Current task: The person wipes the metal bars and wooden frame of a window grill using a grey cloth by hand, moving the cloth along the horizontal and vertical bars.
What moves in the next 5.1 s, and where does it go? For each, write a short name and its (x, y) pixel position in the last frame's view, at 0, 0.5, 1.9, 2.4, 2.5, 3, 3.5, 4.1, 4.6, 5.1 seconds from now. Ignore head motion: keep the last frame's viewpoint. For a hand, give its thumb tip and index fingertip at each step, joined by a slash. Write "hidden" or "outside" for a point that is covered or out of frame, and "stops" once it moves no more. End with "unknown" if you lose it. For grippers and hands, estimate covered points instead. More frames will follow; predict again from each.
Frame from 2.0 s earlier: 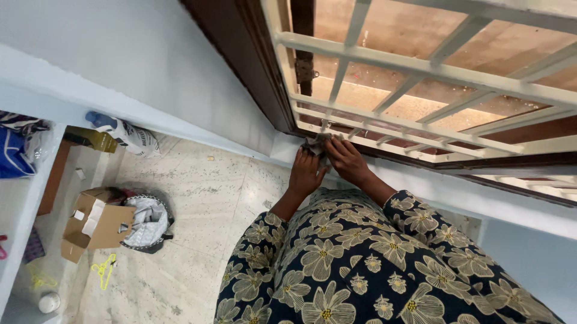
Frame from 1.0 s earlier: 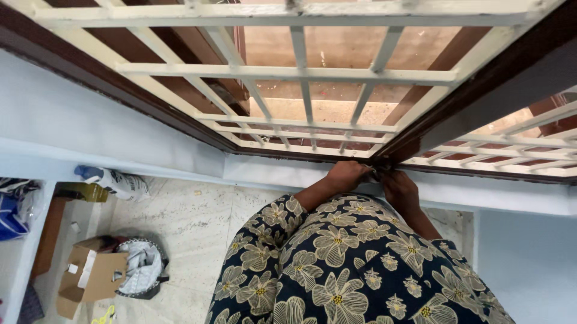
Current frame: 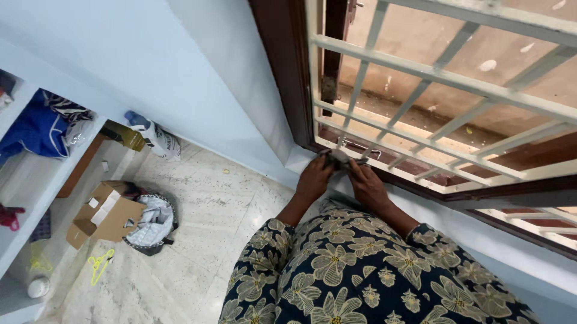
grey cloth: (339, 157) (315, 134) (349, 126) (311, 146) (315, 144) (374, 164) (444, 198) (446, 187) outside outside
left hand: (328, 174)/(333, 161) (328, 156)/(314, 136) (332, 158)/(328, 151) (315, 160)/(303, 151) (313, 155)/(303, 146) (351, 150)/(338, 138) (427, 189)/(421, 177) (448, 198)/(440, 170) (559, 172)/(569, 105) outside
right hand: (354, 179)/(349, 168) (329, 156)/(326, 141) (331, 148)/(337, 133) (337, 168)/(332, 148) (339, 168)/(334, 149) (395, 181)/(399, 177) (458, 211)/(474, 202) (456, 192)/(460, 188) outside outside

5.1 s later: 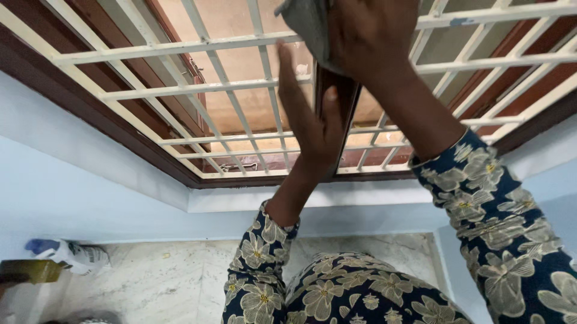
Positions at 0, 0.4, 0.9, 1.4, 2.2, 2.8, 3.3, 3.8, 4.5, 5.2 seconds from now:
grey cloth: (314, 25) (312, 61) (300, 156) (309, 190) (344, 193) (416, 202) (347, 207) (349, 183) (427, 163) (441, 176)
left hand: (328, 95)/(285, 67) (335, 133)/(286, 102) (326, 188)/(291, 171) (339, 215)/(309, 197) (352, 210)/(339, 198) (399, 217)/(404, 202) (345, 225)/(342, 213) (355, 201)/(340, 190) (413, 169)/(427, 154) (417, 186)/(429, 177)
right hand: (340, 20)/outside (290, 100)/(282, 70) (296, 176)/(286, 161) (319, 209)/(305, 199) (362, 207)/(356, 195) (424, 220)/(426, 210) (358, 218)/(350, 207) (355, 193)/(354, 180) (425, 170)/(431, 162) (433, 184)/(439, 180)

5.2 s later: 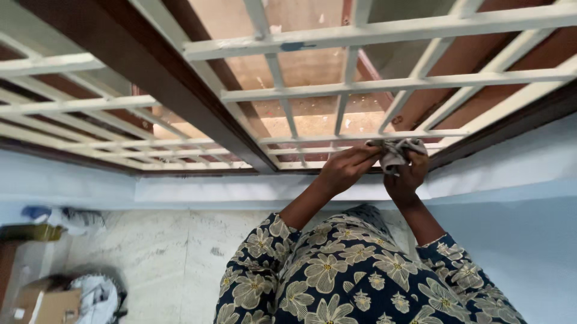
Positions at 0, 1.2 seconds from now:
grey cloth: (396, 152) (357, 146)
left hand: (368, 163)/(379, 154) (351, 156)/(358, 145)
right hand: (389, 160)/(395, 155) (365, 160)/(362, 154)

